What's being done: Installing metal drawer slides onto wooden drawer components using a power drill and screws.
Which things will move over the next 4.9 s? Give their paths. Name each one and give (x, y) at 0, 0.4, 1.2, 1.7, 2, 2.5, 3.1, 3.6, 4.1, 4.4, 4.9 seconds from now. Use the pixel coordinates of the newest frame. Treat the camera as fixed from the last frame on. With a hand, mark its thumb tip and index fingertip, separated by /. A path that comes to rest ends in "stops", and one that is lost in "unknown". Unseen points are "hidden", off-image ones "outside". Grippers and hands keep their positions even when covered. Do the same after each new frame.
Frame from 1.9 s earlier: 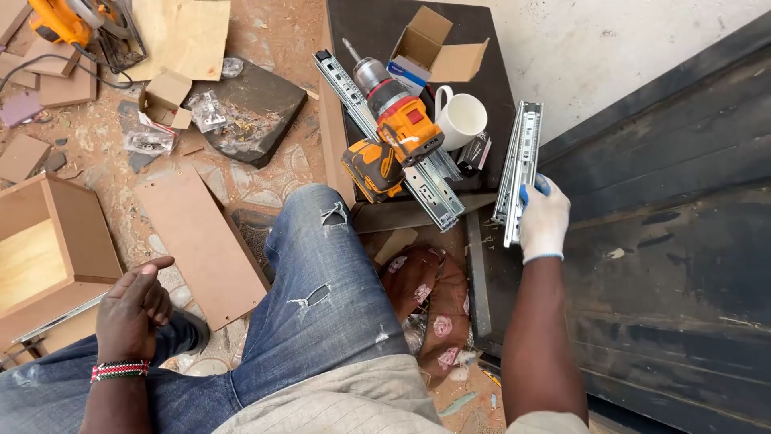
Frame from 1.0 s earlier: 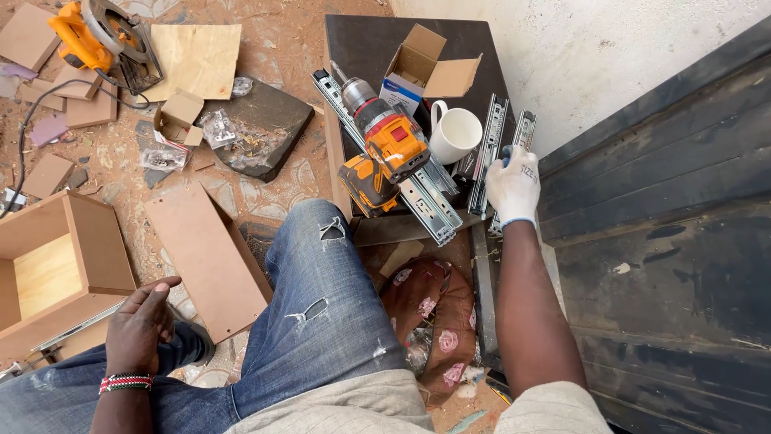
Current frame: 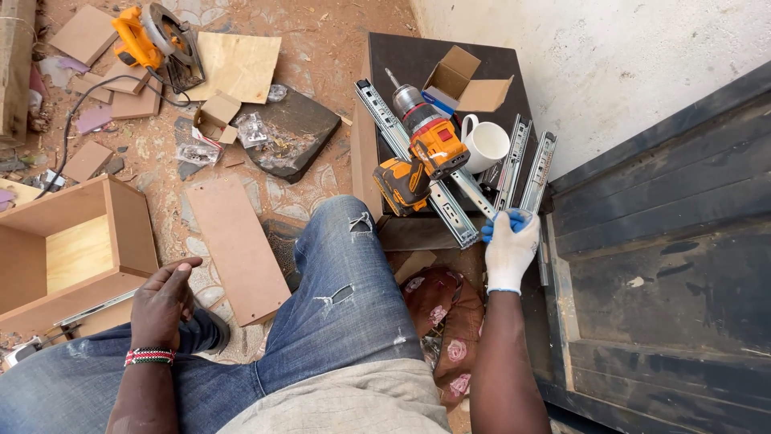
narrow metal drawer slide rail: (473, 193) (609, 154) (280, 237) (249, 215) (225, 225) (192, 258) (283, 259) (276, 258) (316, 246) (322, 248) (317, 237)
brown wooden drawer box: (237, 248) (237, 248) (237, 248) (237, 248) (237, 248) (237, 248) (237, 248) (237, 248) (237, 248) (304, 237) (313, 227)
left hand: (184, 264)/(198, 261) (200, 256)/(215, 253) (244, 238)/(254, 239) (287, 240)/(249, 235) (262, 243)/(258, 250) (217, 255)/(220, 237) (110, 243)/(127, 229) (283, 249)/(291, 251) (332, 312)/(330, 310) (336, 318)/(325, 315) (317, 302)/(313, 301)
right hand: (504, 216)/(511, 213) (700, 221)/(716, 224) (338, 186)/(334, 175) (295, 172)/(293, 163) (286, 168)/(281, 156) (297, 245)/(294, 241) (334, 285)/(334, 294) (333, 311)/(345, 318) (323, 274)/(346, 280) (343, 221)/(370, 215) (350, 216)/(364, 211)

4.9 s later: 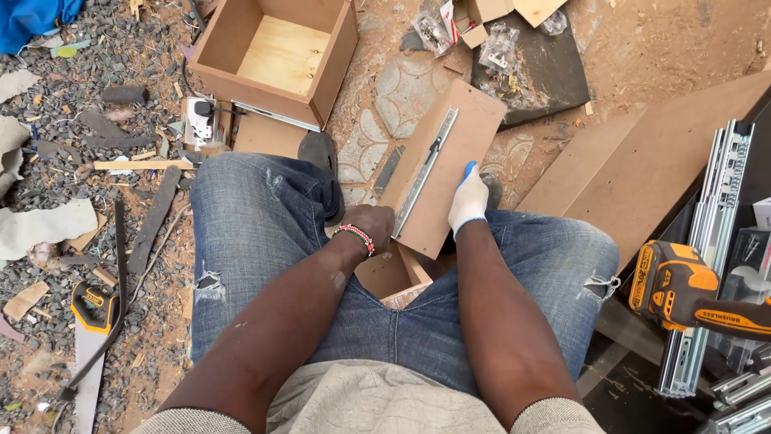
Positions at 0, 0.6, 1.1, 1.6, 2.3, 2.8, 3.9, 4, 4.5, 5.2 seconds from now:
narrow metal drawer slide rail: (424, 172) (427, 166) (422, 163) stops
left hand: (384, 233)/(378, 229) (384, 220)/(381, 218) (385, 218)/(380, 215) (383, 220)/(383, 212) (385, 221)/(385, 211) (385, 221)/(387, 210) (384, 220)/(387, 210) (383, 220)/(388, 211) (387, 220)/(389, 211) (383, 226)/(384, 215)
right hand: (463, 165)/(474, 166) (450, 157)/(466, 165) (401, 172)/(424, 180) (407, 171)/(421, 177) (409, 170)/(422, 175) stops

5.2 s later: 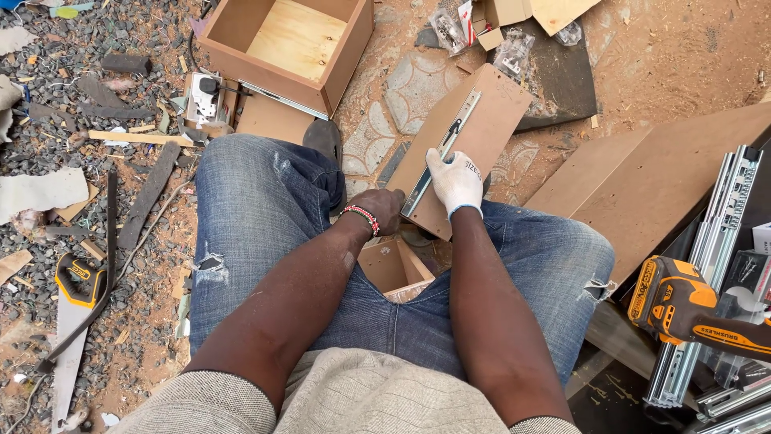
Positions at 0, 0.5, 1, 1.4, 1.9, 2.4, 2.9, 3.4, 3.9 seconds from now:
orange cordless drill: (701, 317) (701, 317) (701, 317) (740, 328) (561, 257) (436, 227) (435, 220) stops
left hand: (393, 217)/(394, 207) (384, 174)/(394, 163) (394, 152)/(406, 148) (384, 155)/(399, 160) (384, 146)/(399, 135) (379, 130)/(377, 124) (388, 131)/(387, 125) stops
right hand: (425, 156)/(439, 172) (548, 197)/(528, 195) (725, 351)/(769, 349) (757, 289)/outside (531, 243)/(547, 217) (421, 244)/(435, 236) (417, 231)/(432, 220) (420, 230)/(441, 220) (422, 230)/(445, 217)

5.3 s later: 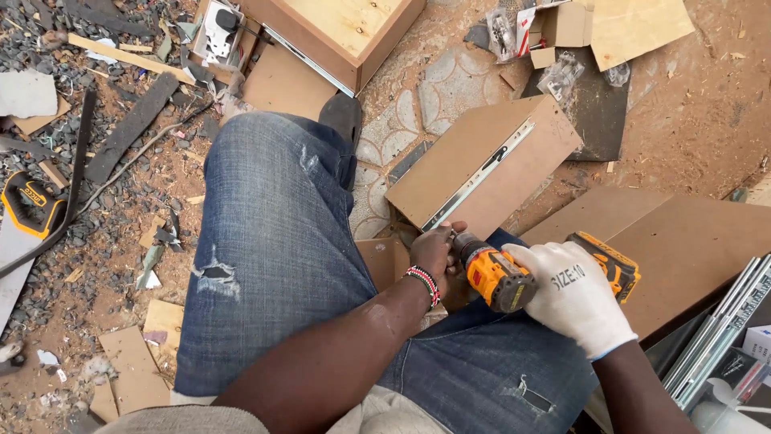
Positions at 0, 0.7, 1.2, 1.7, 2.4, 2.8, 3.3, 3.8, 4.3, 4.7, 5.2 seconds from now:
orange cordless drill: (512, 275) (505, 267) (504, 263) (501, 262) (504, 263) (505, 265) (501, 264) (504, 266) (508, 284) (514, 284) (509, 295)
left hand: (443, 223)/(462, 223) (440, 233)/(454, 223) (441, 232)/(456, 224) (442, 233)/(455, 226) (444, 233)/(457, 227) (444, 232)/(456, 228) (442, 230)/(453, 231) (441, 238)/(449, 245) (433, 229)/(465, 236) (439, 224)/(467, 227) (445, 236)/(471, 239)
right hand: (519, 287)/(509, 265) (513, 281)/(495, 251) (511, 277)/(493, 248) (509, 276)/(492, 250) (511, 278)/(494, 252) (509, 282)/(494, 253) (508, 282)/(499, 259) (511, 285)/(500, 265) (513, 300)/(497, 267) (515, 297)/(501, 264) (514, 307)/(502, 274)

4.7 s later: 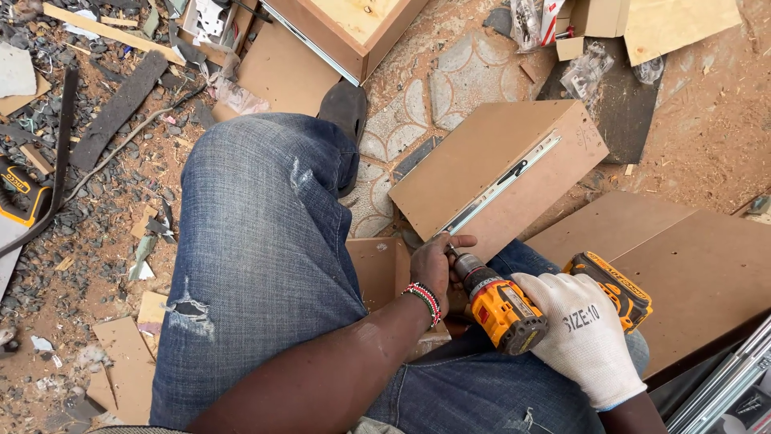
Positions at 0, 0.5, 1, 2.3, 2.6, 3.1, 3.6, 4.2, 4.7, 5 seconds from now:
left hand: (443, 235)/(473, 240) (448, 247)/(477, 253) (456, 243)/(483, 256) (411, 220)/(424, 236) (412, 215)/(427, 238) (418, 215)/(427, 239) (418, 216)/(429, 239) (423, 237)/(438, 255) (443, 237)/(463, 251) (445, 238)/(466, 249)
right hand: (520, 321)/(508, 287) (518, 331)/(507, 295) (522, 337)/(511, 292) (510, 319)/(515, 300) (508, 322)/(512, 298) (508, 322)/(510, 293) (507, 320)/(510, 290) (515, 323)/(509, 302) (515, 328)/(508, 293) (517, 327)/(510, 291)

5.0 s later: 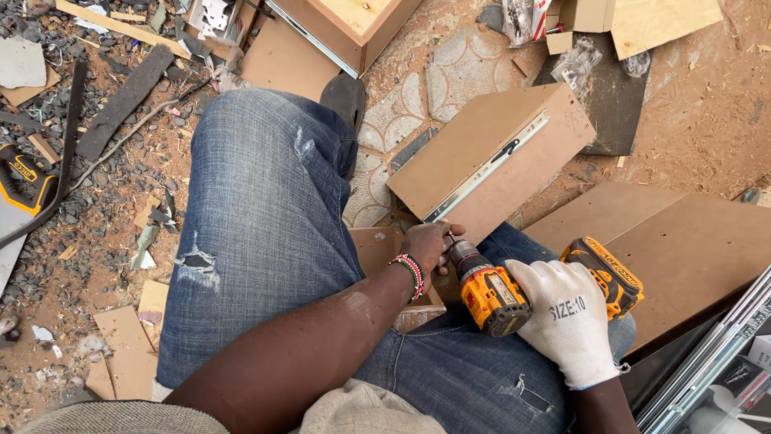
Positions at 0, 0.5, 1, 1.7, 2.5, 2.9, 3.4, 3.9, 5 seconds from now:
orange cordless drill: (511, 292) (509, 281) (507, 278) (509, 277) (513, 278) stops
right hand: (513, 300)/(505, 265) (514, 295)/(504, 253) (513, 292)/(503, 248) (515, 291)/(503, 255) (521, 294)/(505, 257) (524, 296)/(507, 259) stops

